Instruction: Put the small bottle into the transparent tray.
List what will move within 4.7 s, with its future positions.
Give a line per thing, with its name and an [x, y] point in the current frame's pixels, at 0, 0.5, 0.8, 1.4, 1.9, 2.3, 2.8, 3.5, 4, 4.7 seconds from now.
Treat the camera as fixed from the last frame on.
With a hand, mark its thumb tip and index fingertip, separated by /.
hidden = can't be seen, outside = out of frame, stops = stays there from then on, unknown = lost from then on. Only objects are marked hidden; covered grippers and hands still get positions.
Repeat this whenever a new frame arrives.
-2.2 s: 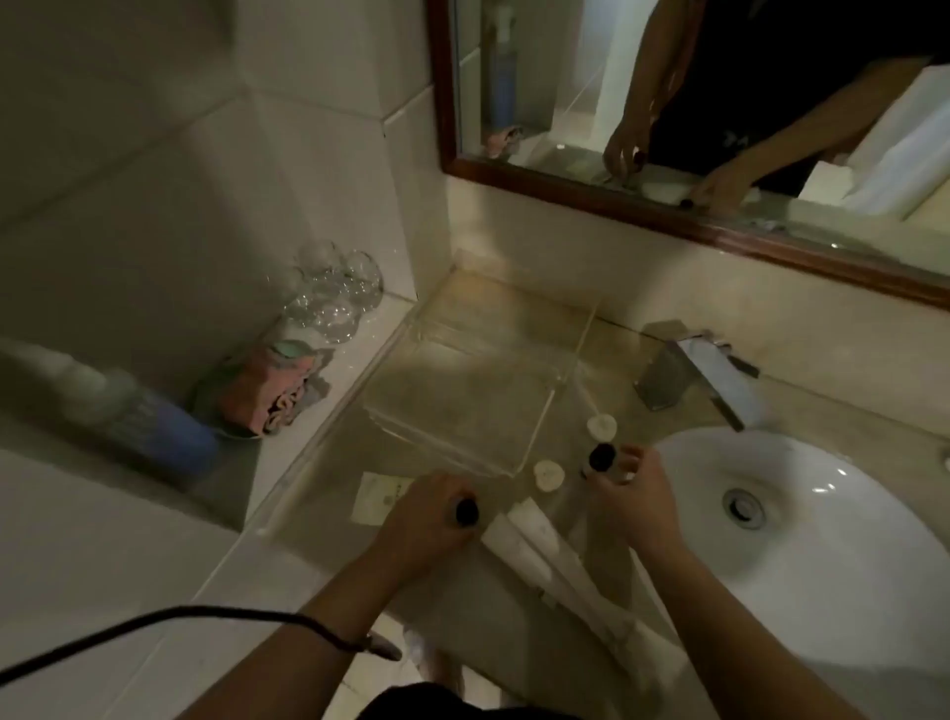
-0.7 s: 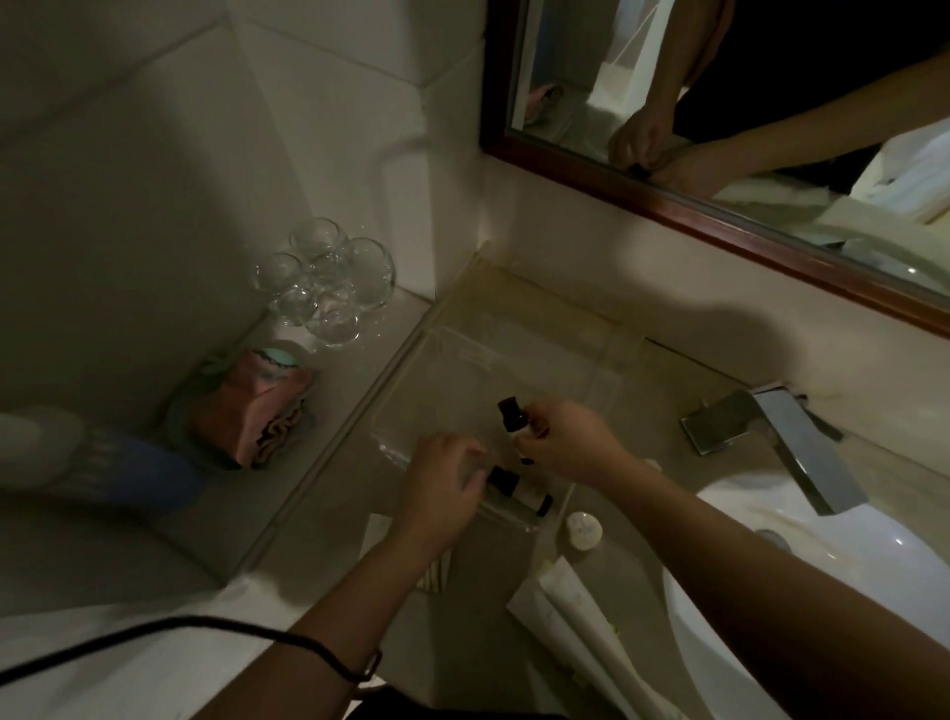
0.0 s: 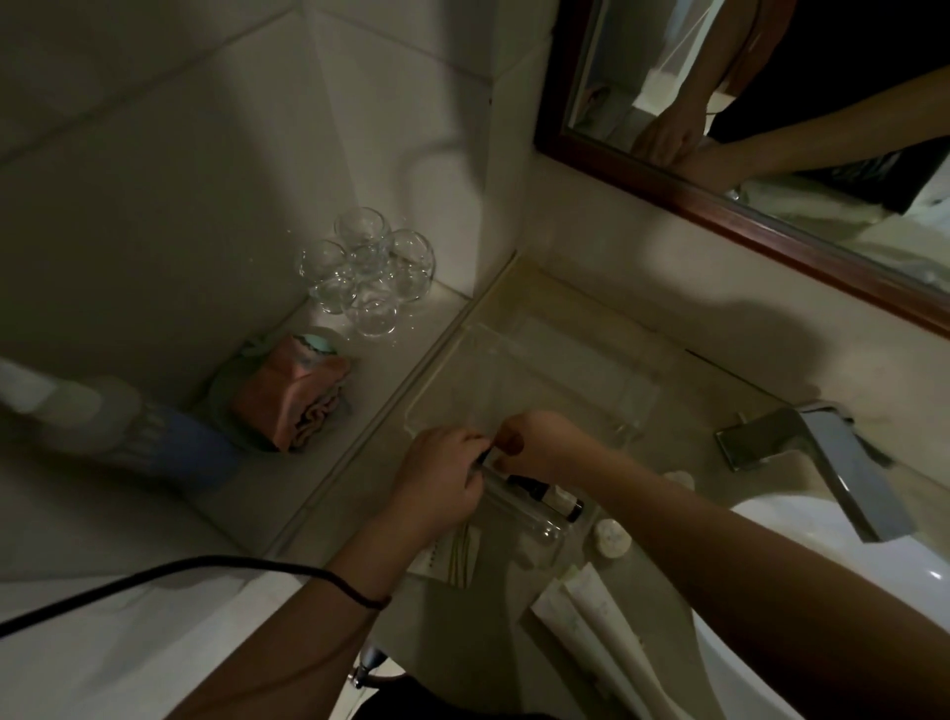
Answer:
small dark bottle: [488, 456] [509, 471] [510, 475] [499, 469] stops
small white-capped bottle: [612, 539] [612, 539] [612, 539] [621, 538] [629, 537] [513, 476] [443, 430] [445, 424] [441, 426] [437, 423]
small white-capped bottle: [678, 482] [678, 482] [679, 484] [680, 488] [672, 499] [658, 498] [524, 427] [462, 391] [452, 398] [453, 397]
left hand: [477, 473]/[487, 441] [488, 494]/[497, 444] [505, 504]/[518, 464] [609, 545]/[613, 529] [645, 560]/[637, 515] [526, 503]/[528, 459] [441, 437]/[454, 417] [434, 424]/[439, 414] [424, 455]/[434, 443] [419, 475]/[438, 436]
right hand: [495, 460]/[502, 446] [532, 487]/[533, 471] [596, 456]/[594, 460] [685, 511]/[701, 470] [661, 514]/[671, 488] [644, 508]/[660, 481] [507, 440]/[515, 403] [453, 397]/[456, 372] [458, 406]/[450, 379] [501, 412]/[489, 390]

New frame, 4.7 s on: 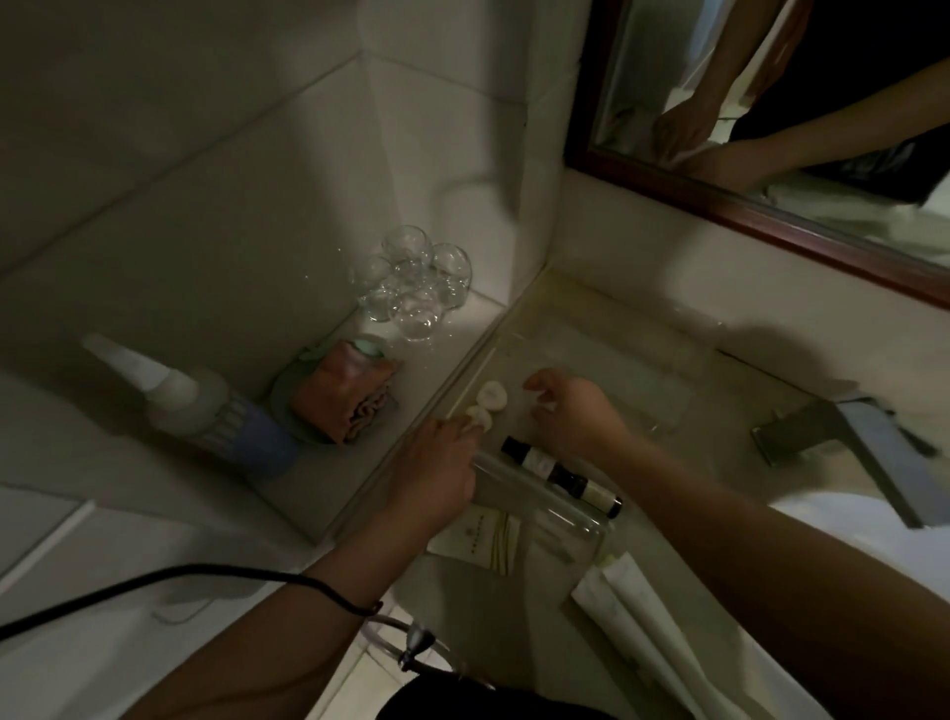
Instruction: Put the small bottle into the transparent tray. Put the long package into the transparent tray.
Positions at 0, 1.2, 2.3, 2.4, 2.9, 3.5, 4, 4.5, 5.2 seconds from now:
long white package: [628, 632] [605, 594] [565, 424] [555, 419] [540, 432] [575, 467] [567, 444] [543, 436] [543, 429]
long white package: [658, 624] [631, 578] [581, 412] [571, 407] [551, 421] [588, 435] [593, 422] [572, 413] [584, 419]
left hand: [462, 465]/[479, 430] [617, 631]/[612, 590] [532, 430]/[518, 415] [516, 414]/[513, 406] [543, 465]/[546, 434] [533, 451]/[526, 436] [501, 409]/[490, 393] [490, 380]/[489, 375] [488, 375]/[484, 384]
right hand: [538, 408]/[526, 387] [684, 680]/[692, 639] [626, 479]/[625, 449] [609, 462]/[611, 435] [567, 450]/[579, 433] [578, 465]/[594, 446] [596, 462]/[607, 427] [566, 436]/[581, 419] [599, 457]/[608, 432]

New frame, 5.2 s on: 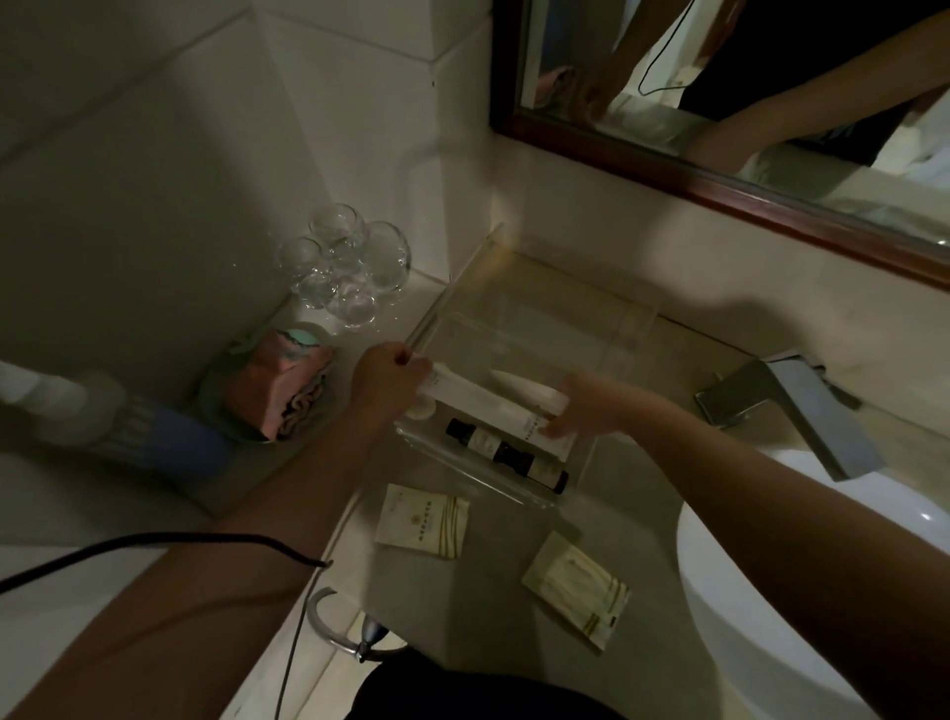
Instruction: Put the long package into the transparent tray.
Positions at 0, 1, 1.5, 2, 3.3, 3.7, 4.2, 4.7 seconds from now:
long white package: [491, 408] [505, 426] [497, 427] stops
long white package: [536, 395] [538, 400] [499, 408] [497, 402] [500, 414] [499, 411] [490, 407] [499, 408]
small yellow package: [576, 589] [576, 589] [576, 589] [576, 589] [576, 589] [576, 589] [576, 589] [557, 568]
left hand: [426, 358]/[423, 367] [438, 376]/[419, 350] [455, 362]/[458, 356] [407, 353]/[421, 350] [443, 368]/[435, 357] [450, 372]/[448, 354] [458, 406]/[463, 394] [434, 522]/[399, 473]
right hand: [542, 433]/[553, 407] [551, 428]/[561, 413] [535, 429]/[528, 401] [580, 422]/[580, 422] [578, 423]/[574, 421] [561, 423]/[563, 415] [515, 439]/[516, 416] [555, 594]/[580, 540]

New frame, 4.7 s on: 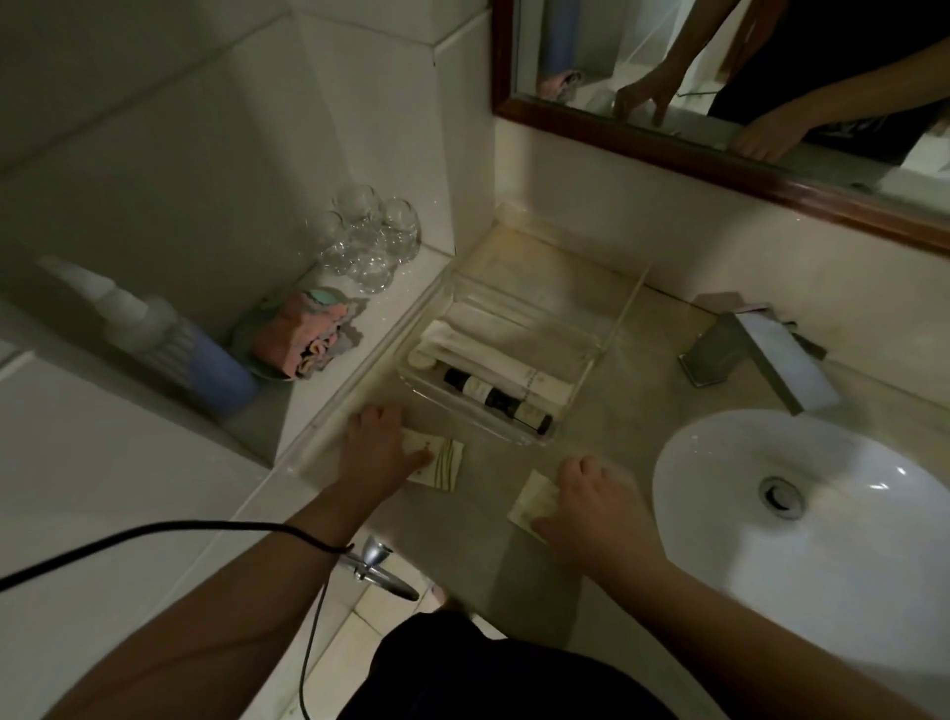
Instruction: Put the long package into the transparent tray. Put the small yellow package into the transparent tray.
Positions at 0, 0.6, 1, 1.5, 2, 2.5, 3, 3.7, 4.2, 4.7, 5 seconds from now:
small yellow package: [427, 459] [441, 481] [438, 483] [442, 439] [467, 319] [472, 312] [462, 309] [465, 317] [460, 319] stops
small yellow package: [542, 508] [528, 527] [526, 516] [527, 398] [523, 337] [511, 329] [521, 339] [523, 341] [517, 343] [516, 343] [534, 355]
left hand: [430, 457]/[401, 414] [433, 473]/[426, 438] [435, 488]/[425, 450] [434, 425]/[436, 418] [462, 288]/[472, 293] [463, 290]/[466, 281] [487, 343]/[487, 322] [484, 345]/[478, 319] [479, 342]/[470, 317] [480, 343]/[463, 322] [515, 359]/[501, 332]
right hand: [533, 517]/[561, 475] [530, 545]/[531, 517] [531, 540]/[539, 485] [551, 403]/[548, 385] [551, 320]/[545, 323] [525, 339]/[529, 314] [494, 361]/[516, 354] [496, 358]/[516, 352] [488, 360]/[510, 346] [489, 359]/[510, 343] [522, 372]/[539, 343]

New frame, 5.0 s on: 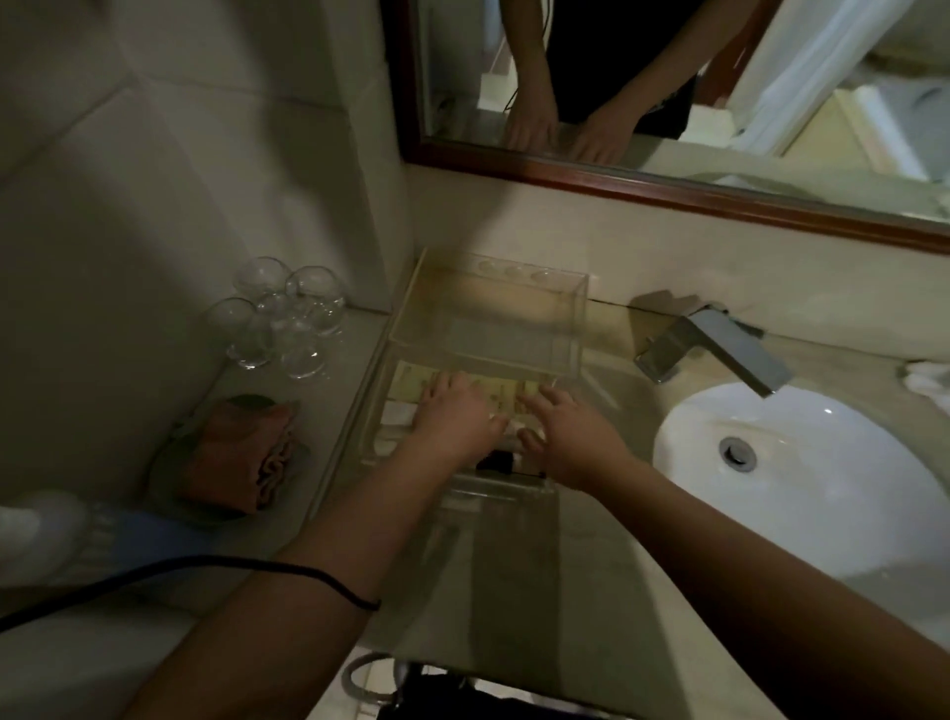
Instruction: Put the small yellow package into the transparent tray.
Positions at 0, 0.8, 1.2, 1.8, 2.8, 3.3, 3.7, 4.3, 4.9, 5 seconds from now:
small yellow package: hidden outside outside outside outside outside outside [723, 586] [475, 447] [460, 430]
small yellow package: hidden outside outside outside outside outside outside [834, 566] [609, 448] [584, 438]
left hand: [503, 413]/[475, 385] outside outside outside outside outside outside [710, 577]/[707, 578] [436, 428]/[427, 424] [423, 407]/[416, 405]
right hand: [517, 425]/[519, 388] outside outside outside outside outside outside [871, 561]/[874, 550] [639, 452]/[631, 435] [614, 443]/[608, 432]

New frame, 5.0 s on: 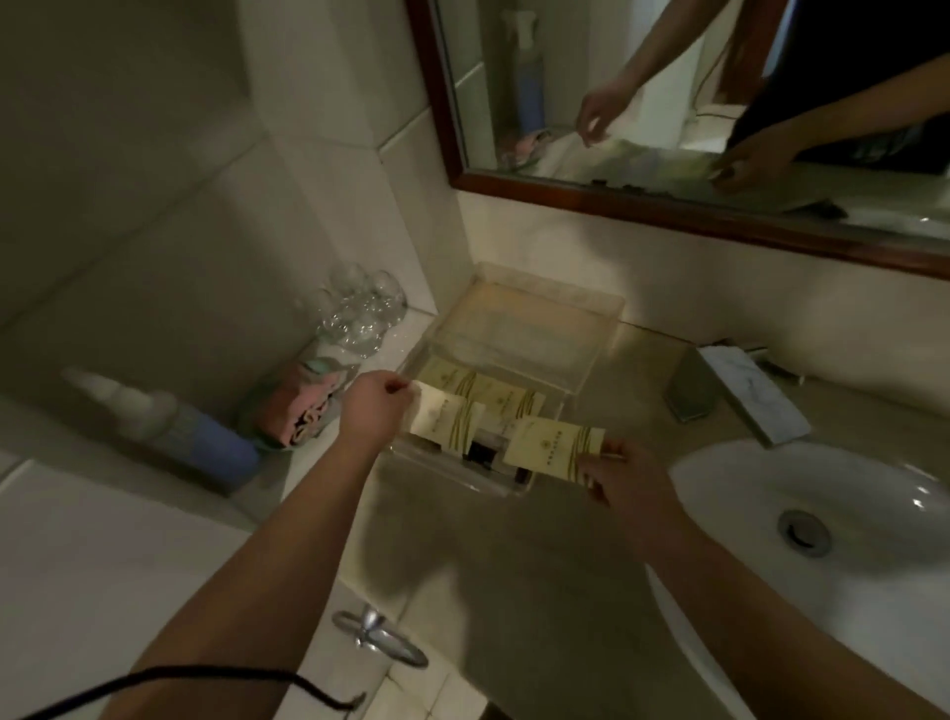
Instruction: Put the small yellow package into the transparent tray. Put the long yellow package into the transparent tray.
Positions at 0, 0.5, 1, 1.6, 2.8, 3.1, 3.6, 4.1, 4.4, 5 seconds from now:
small yellow package: [445, 417] [445, 380] [450, 378] [443, 375] [439, 371] [443, 375] [438, 376] [438, 376] hidden hidden
small yellow package: [554, 448] [502, 400] [489, 391] [496, 393] [504, 394] [502, 394] [509, 399] [509, 399] [509, 399] hidden
left hand: [411, 389]/[411, 387] [416, 348]/[419, 350] [440, 378]/[455, 373] [433, 393]/[444, 398] [450, 407]/[462, 402] [449, 396]/[455, 376] [478, 411]/[489, 385] outside/[943, 715] outside outside
right hand: [578, 459]/[581, 449] [525, 403]/[541, 393] [489, 407]/[498, 382] [462, 429]/[481, 402] [472, 427]/[500, 411] [472, 427]/[501, 411] [517, 442]/[540, 408] outside outside outside

